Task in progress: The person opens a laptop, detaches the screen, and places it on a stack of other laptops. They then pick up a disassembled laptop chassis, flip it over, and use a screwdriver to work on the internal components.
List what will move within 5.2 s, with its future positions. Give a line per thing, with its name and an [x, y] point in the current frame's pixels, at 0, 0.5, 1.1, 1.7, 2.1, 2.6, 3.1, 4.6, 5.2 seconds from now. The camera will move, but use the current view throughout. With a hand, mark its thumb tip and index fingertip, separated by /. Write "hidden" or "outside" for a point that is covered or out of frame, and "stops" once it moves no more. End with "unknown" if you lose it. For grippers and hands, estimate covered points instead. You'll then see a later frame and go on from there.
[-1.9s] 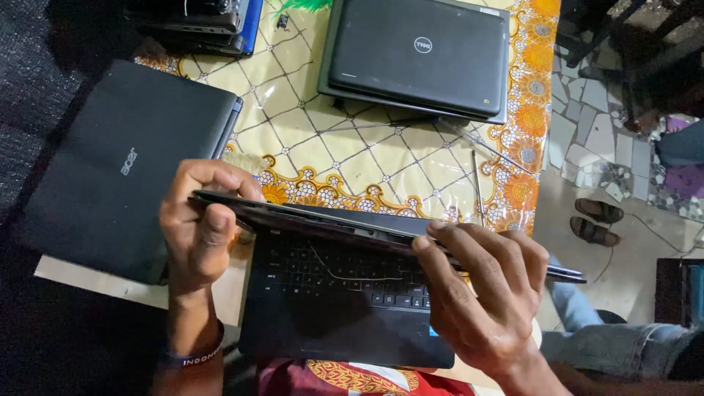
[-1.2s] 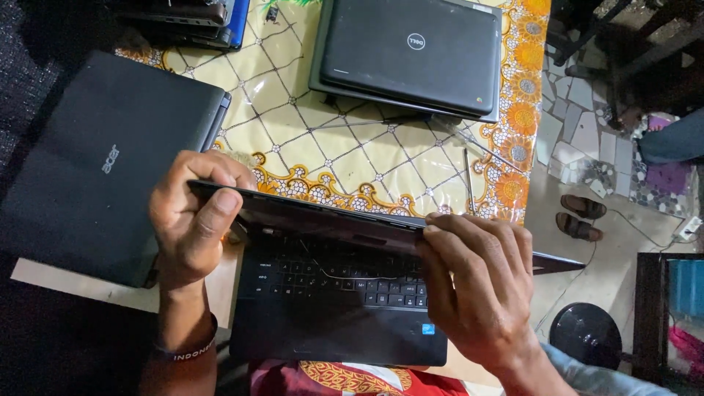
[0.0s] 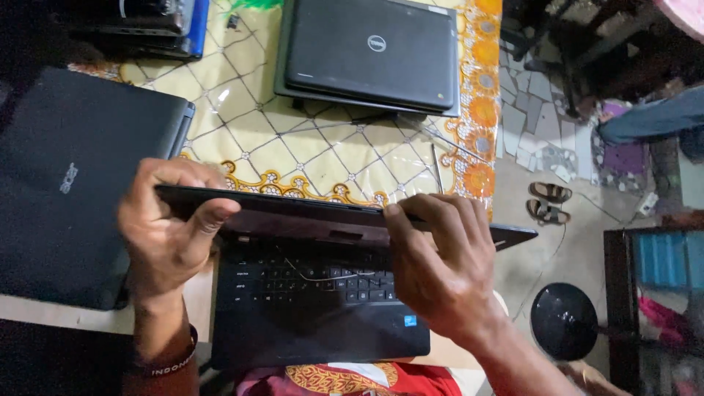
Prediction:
black ASUS laptop lid with bezel: [336, 223] [339, 232] [353, 239] [367, 250] [359, 258] [385, 275] [389, 277] [378, 285] [372, 290]
left hand: [232, 208]/[197, 188] [235, 216]/[235, 172] [330, 220]/[335, 232] [363, 242]/[348, 243] [377, 262]/[348, 262] [383, 274]/[356, 277] [395, 268]/[393, 267] [407, 301]/[392, 272] [414, 309]/[388, 283]
right hand: [399, 218]/[389, 212] [396, 231]/[381, 209] [397, 238]/[377, 218] [383, 246]/[411, 224] [443, 261]/[461, 254] [436, 282]/[467, 257] [442, 271]/[439, 269] [475, 297]/[479, 292] [482, 308]/[489, 300]

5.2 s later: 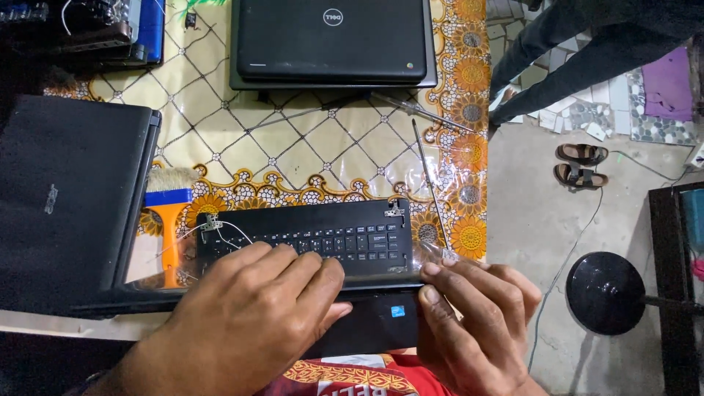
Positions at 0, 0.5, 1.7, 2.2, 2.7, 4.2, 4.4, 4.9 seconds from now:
black ASUS laptop lid with bezel: [297, 291] [293, 282] [305, 284] [303, 279] [316, 269] [283, 281] [279, 282] [286, 273]
left hand: [353, 307]/[325, 281] [353, 281]/[330, 281] [385, 274]/[361, 273] [414, 284]/[383, 261] [416, 272]/[386, 269] [240, 292]/[213, 290] [251, 263]/[249, 277] [289, 279]/[259, 274]
right hand: [418, 304]/[425, 295] [409, 291]/[419, 273] [408, 271]/[413, 270] [472, 279]/[472, 257] [491, 265]/[472, 247] [279, 292]/[291, 252] [274, 284]/[279, 256] [293, 260]/[297, 264]

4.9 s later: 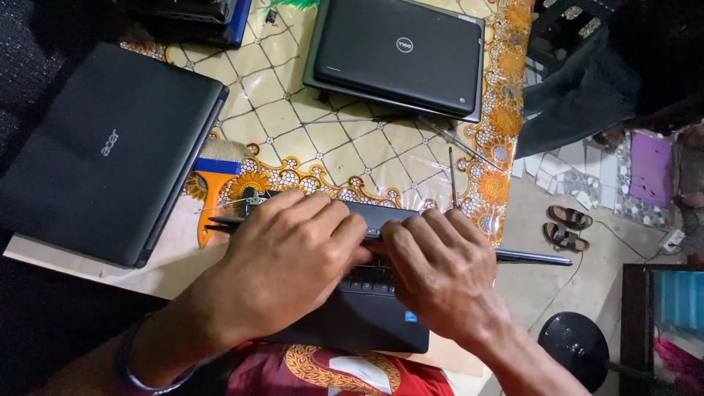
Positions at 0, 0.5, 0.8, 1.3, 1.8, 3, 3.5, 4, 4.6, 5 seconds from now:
black ASUS laptop lid with bezel: [376, 244] [372, 246] [366, 241] [350, 228] [363, 228] [368, 228] [359, 228] [360, 229] [355, 239] [356, 240]
left hand: [372, 252]/[349, 242] [300, 243]/[274, 248] [285, 249]/[281, 214] [246, 226]/[229, 226] [256, 215]/[224, 182] [321, 230]/[300, 241] [281, 248]/[292, 216] [282, 250]/[273, 211] [277, 257]/[275, 235] [273, 254]/[280, 233]
right hand: [392, 232]/[390, 238] [404, 244]/[412, 247] [395, 252]/[414, 234] [404, 234]/[391, 215] [395, 228]/[400, 223] [344, 224]/[359, 226] [357, 229]/[375, 223] [331, 232]/[368, 228] [305, 246]/[324, 237] [318, 253]/[332, 207]

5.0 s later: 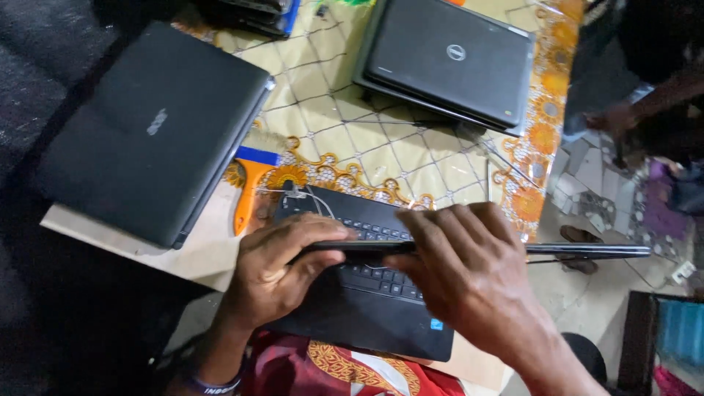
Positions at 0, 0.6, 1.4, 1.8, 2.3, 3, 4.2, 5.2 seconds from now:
black ASUS laptop lid with bezel: [424, 251] [448, 253] [431, 248] [439, 254] [410, 198] [391, 194] [411, 229] [414, 216]
left hand: [340, 257]/[346, 236] [350, 259]/[363, 238] [308, 234]/[318, 217] [313, 242]/[313, 221] [277, 117]/[262, 152] [286, 129]/[275, 135] [289, 185]/[288, 158] [294, 246]/[292, 230]
right hand: [381, 260]/[400, 216] [415, 252]/[451, 256] [582, 253]/[581, 226] [582, 258]/[578, 241] [572, 194]/[549, 200] [494, 267]/[487, 280] [517, 251]/[510, 255] [512, 236]/[511, 263]

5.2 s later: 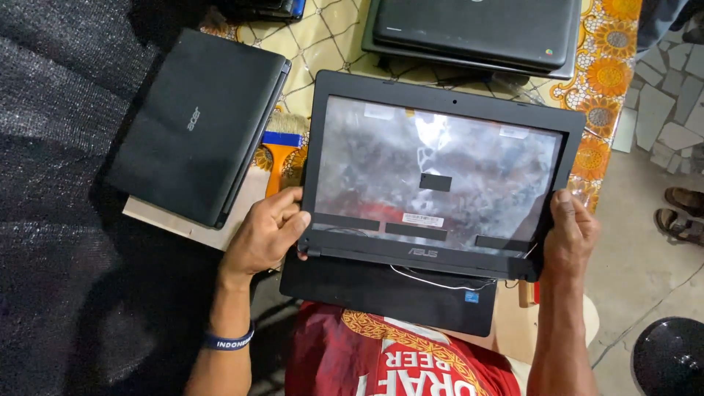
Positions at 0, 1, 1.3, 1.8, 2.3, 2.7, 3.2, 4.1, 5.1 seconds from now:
black ASUS laptop lid with bezel: [436, 178] [408, 137] [413, 128] [401, 137] [409, 140] [426, 146] [411, 152] [367, 127] [452, 83]
left hand: [308, 214]/[311, 201] [310, 197]/[297, 164] [325, 206]/[310, 174] [314, 222]/[293, 187] [359, 226]/[344, 191] [369, 241]/[362, 219] [347, 252]/[349, 256] [316, 226]/[308, 192] [309, 138]/[308, 134]
right hand: [563, 193]/[563, 225] [507, 243]/[514, 206] [498, 240]/[522, 213] [485, 236]/[494, 221] [490, 236]/[503, 238] [468, 237]/[481, 229] [459, 248]/[473, 250] [531, 242]/[517, 213] [551, 146]/[575, 132]

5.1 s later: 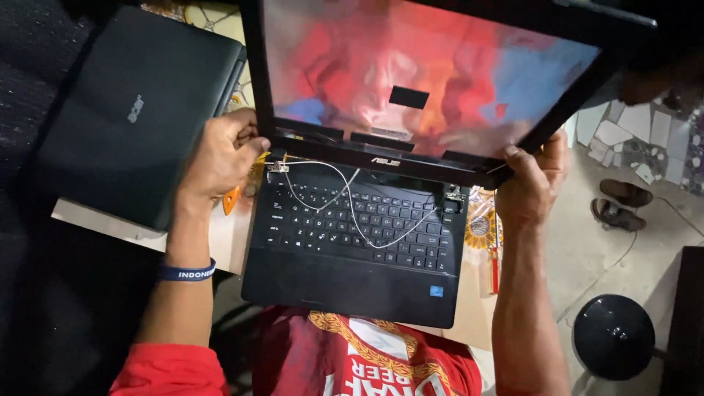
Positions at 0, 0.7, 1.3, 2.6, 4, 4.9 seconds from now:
black ASUS laptop lid with bezel: [418, 88] [366, 191] [359, 254] [357, 234] [362, 236] [379, 202]
left hand: [271, 141]/[270, 137] [272, 168]/[271, 157] [262, 182]/[276, 165] [282, 164]/[270, 138] [287, 204]/[253, 194] [276, 180]/[251, 143]
right hand: [510, 151]/[532, 138] [497, 211]/[498, 186] [471, 237]/[463, 207] [456, 197]/[466, 181] [454, 255]/[475, 279] [495, 225]/[517, 188]

